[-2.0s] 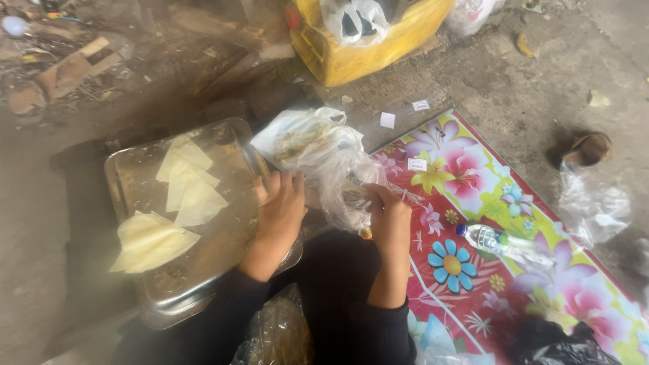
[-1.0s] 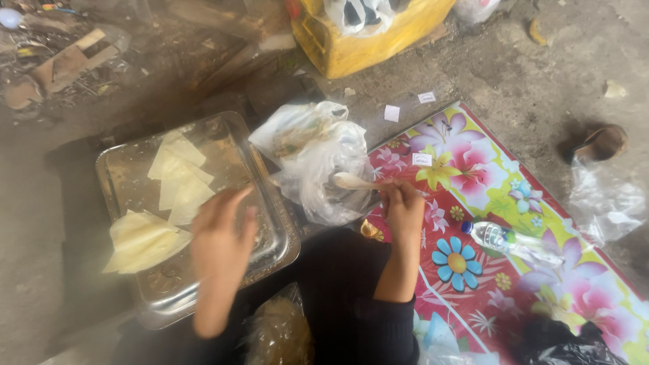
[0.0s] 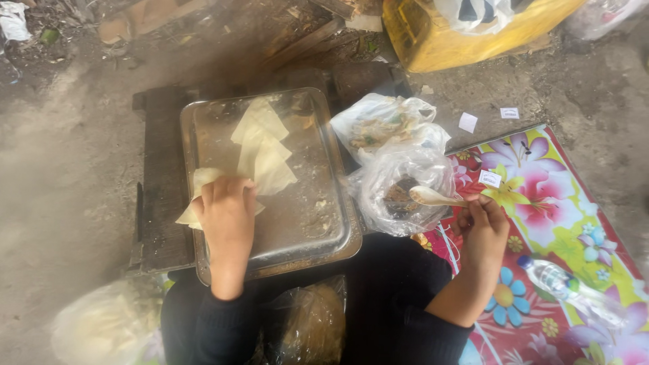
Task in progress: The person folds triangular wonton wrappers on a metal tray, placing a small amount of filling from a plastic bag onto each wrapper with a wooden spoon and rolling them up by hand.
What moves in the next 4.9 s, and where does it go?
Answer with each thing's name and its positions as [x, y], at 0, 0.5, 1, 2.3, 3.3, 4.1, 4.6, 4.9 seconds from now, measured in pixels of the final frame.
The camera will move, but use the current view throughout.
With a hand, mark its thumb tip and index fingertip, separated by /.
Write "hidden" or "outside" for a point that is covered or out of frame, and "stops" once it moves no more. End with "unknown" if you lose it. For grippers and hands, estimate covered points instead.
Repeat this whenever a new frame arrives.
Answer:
pale wooden spoon: [434, 198] [424, 208] [317, 222] [299, 225] [293, 214] [409, 215] [413, 221] [413, 221]
triangular wonton wrapper: [274, 171] [296, 188] [288, 226] [280, 215] [280, 215] [285, 215] [283, 213] [280, 224]
triangular wonton wrapper: [256, 155] [256, 155] [256, 155] [268, 190] [253, 181] [247, 186] stops
left hand: [254, 190]/[247, 183] [285, 201]/[283, 193] [269, 245]/[260, 232] [246, 180]/[245, 171] [232, 172]/[229, 156] [270, 243]/[268, 238] [264, 236]/[259, 231] [266, 247]/[262, 242]
right hand: [475, 203]/[470, 202] [465, 204]/[459, 204] [359, 213]/[349, 212] [345, 228]/[328, 219] [337, 221]/[320, 216] [433, 216]/[432, 209] [311, 232]/[319, 217] [304, 239]/[304, 234]

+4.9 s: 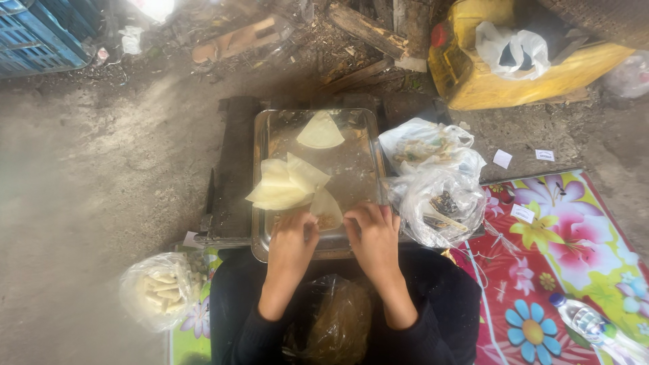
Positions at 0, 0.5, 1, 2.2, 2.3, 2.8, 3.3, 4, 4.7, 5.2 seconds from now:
left hand: [314, 226]/[312, 220] [323, 239]/[325, 225] [320, 230]/[319, 224] [324, 225]/[325, 219] [324, 225]/[323, 221] [323, 223]/[324, 217] [325, 223]/[327, 212] [327, 219]/[325, 216] [326, 216]/[326, 208] [326, 212]/[326, 206]
right hand: [348, 222]/[348, 217] [341, 227]/[334, 220] [334, 239]/[332, 226] [336, 222]/[339, 216] [332, 224]/[331, 217] [334, 219]/[336, 213] [337, 219]/[336, 215] [332, 222]/[335, 213] [337, 213]/[334, 209] [333, 213]/[334, 203]

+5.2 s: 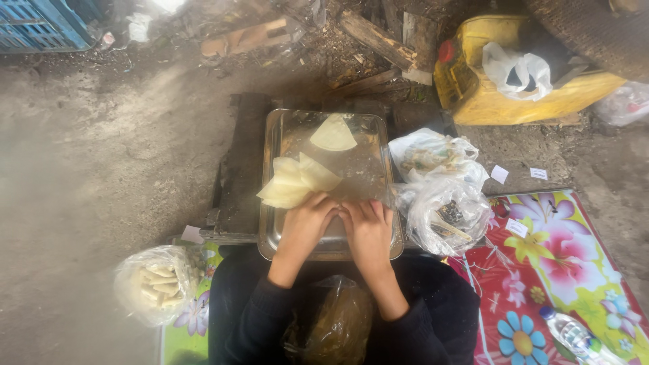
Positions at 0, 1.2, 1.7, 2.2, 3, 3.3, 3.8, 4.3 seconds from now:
pale wooden spoon: [448, 229] [448, 229] [448, 229] [448, 229] hidden hidden [448, 215] [471, 210]
triangular wonton wrapper: [339, 206] [340, 199] [347, 196] [347, 199] [138, 259] hidden hidden hidden
triangular wonton wrapper: [318, 172] [318, 172] [318, 172] [318, 172] [318, 172] [318, 172] [317, 161] [361, 199]
left hand: [336, 212]/[336, 206] [336, 210]/[341, 198] [339, 204]/[341, 188] [338, 216]/[339, 205] [147, 253]/[135, 251] [274, 202]/[269, 194] [314, 181]/[295, 161] [341, 202]/[340, 198]
right hand: [343, 213]/[344, 203] [343, 203]/[346, 198] [409, 197]/[412, 182] [357, 229]/[340, 214] [452, 207]/[446, 199] [460, 223]/[467, 216] [458, 219]/[465, 216] [478, 220]/[479, 218]

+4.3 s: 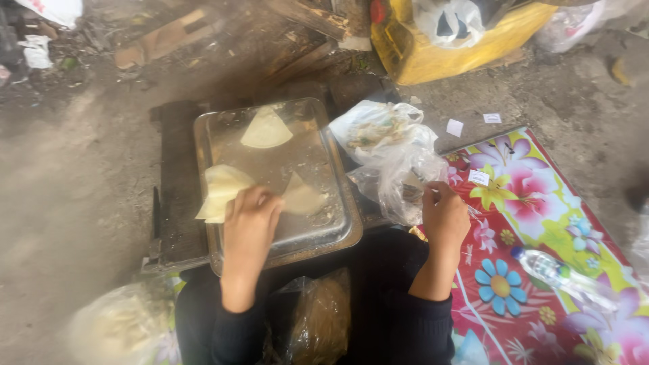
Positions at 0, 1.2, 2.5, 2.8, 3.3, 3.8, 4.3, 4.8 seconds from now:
pale wooden spoon: [419, 180] [420, 195] [306, 207] [297, 205] [432, 193] [415, 207] [397, 223] [397, 223]
triangular wonton wrapper: [301, 197] [290, 208] [290, 208] [290, 208] [295, 206] [299, 206] [291, 212] [287, 207]
clear plastic bag of filling: [404, 182] [411, 182] [398, 190] [398, 190] [398, 190] [402, 192] [401, 206] [401, 206]
left hand: [280, 206]/[279, 201] [366, 184]/[361, 171] [269, 227]/[259, 213] [272, 230]/[263, 215] [289, 230]/[290, 215] [291, 232]/[288, 227] [281, 229]/[278, 229] [284, 241]/[281, 229]
right hand: [428, 189]/[429, 186] [437, 199]/[437, 194] [330, 209]/[330, 200] [330, 207]/[322, 195] [449, 200]/[457, 199] [369, 217]/[372, 212] [310, 256]/[307, 241] [292, 241]/[293, 225]

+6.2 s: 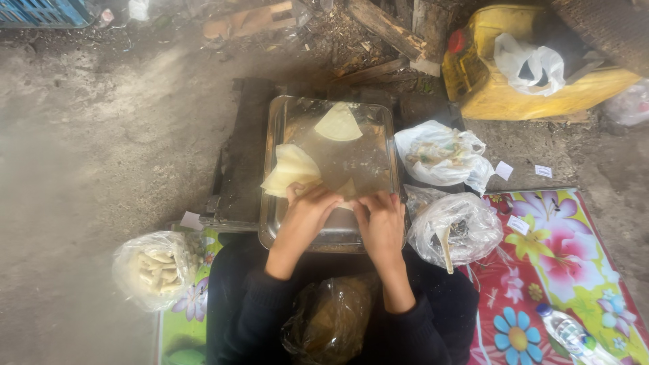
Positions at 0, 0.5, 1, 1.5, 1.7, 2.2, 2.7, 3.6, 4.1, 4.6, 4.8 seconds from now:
clear plastic bag of filling: [455, 229] [455, 229] [518, 273] hidden hidden hidden hidden hidden hidden hidden hidden
left hand: [339, 206]/[340, 202] [344, 209]/[342, 203] [344, 204]/[345, 197] [343, 202]/[342, 198] [343, 204]/[341, 199] [342, 202]/[340, 198] [344, 205]/[343, 198] [347, 201]/[346, 192] [341, 197]/[342, 190] [346, 203]/[349, 191] [346, 202]/[351, 188]
right hand: [354, 204]/[357, 201] [369, 203]/[374, 189] [532, 255]/[539, 257] unknown

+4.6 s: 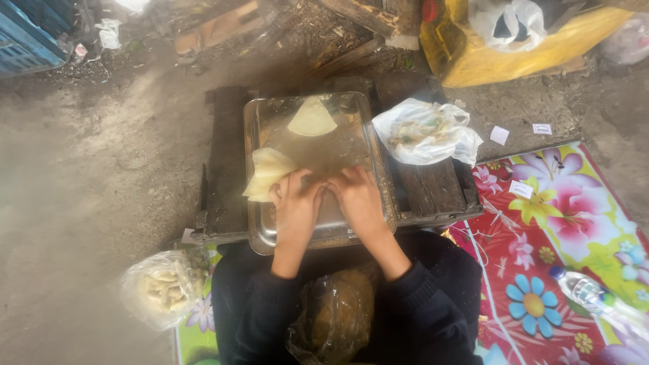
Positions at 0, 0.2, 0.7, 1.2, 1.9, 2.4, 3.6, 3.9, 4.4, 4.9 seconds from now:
pale wooden spoon: hidden hidden hidden hidden hidden hidden [517, 306] [511, 290] [509, 284] [501, 209]
triangular wonton wrapper: [327, 180] [326, 178] [334, 173] [333, 167] [180, 226] hidden hidden hidden hidden hidden
left hand: [322, 193]/[322, 181] [321, 192]/[324, 177] [328, 185]/[325, 161] [324, 178]/[325, 166] [177, 239]/[176, 232] [160, 304]/[155, 301] [287, 260]/[284, 247] [254, 258]/[249, 245] [250, 260]/[243, 244] [243, 260]/[241, 249]
right hand: [333, 187]/[329, 181] [339, 182]/[331, 174] [373, 182]/[349, 160] [355, 186]/[329, 165] [399, 160]/[398, 151] [531, 192]/[518, 184] [528, 315]/[534, 310] [536, 300]/[541, 298] [527, 296]/[533, 291] [521, 232]/[527, 226]

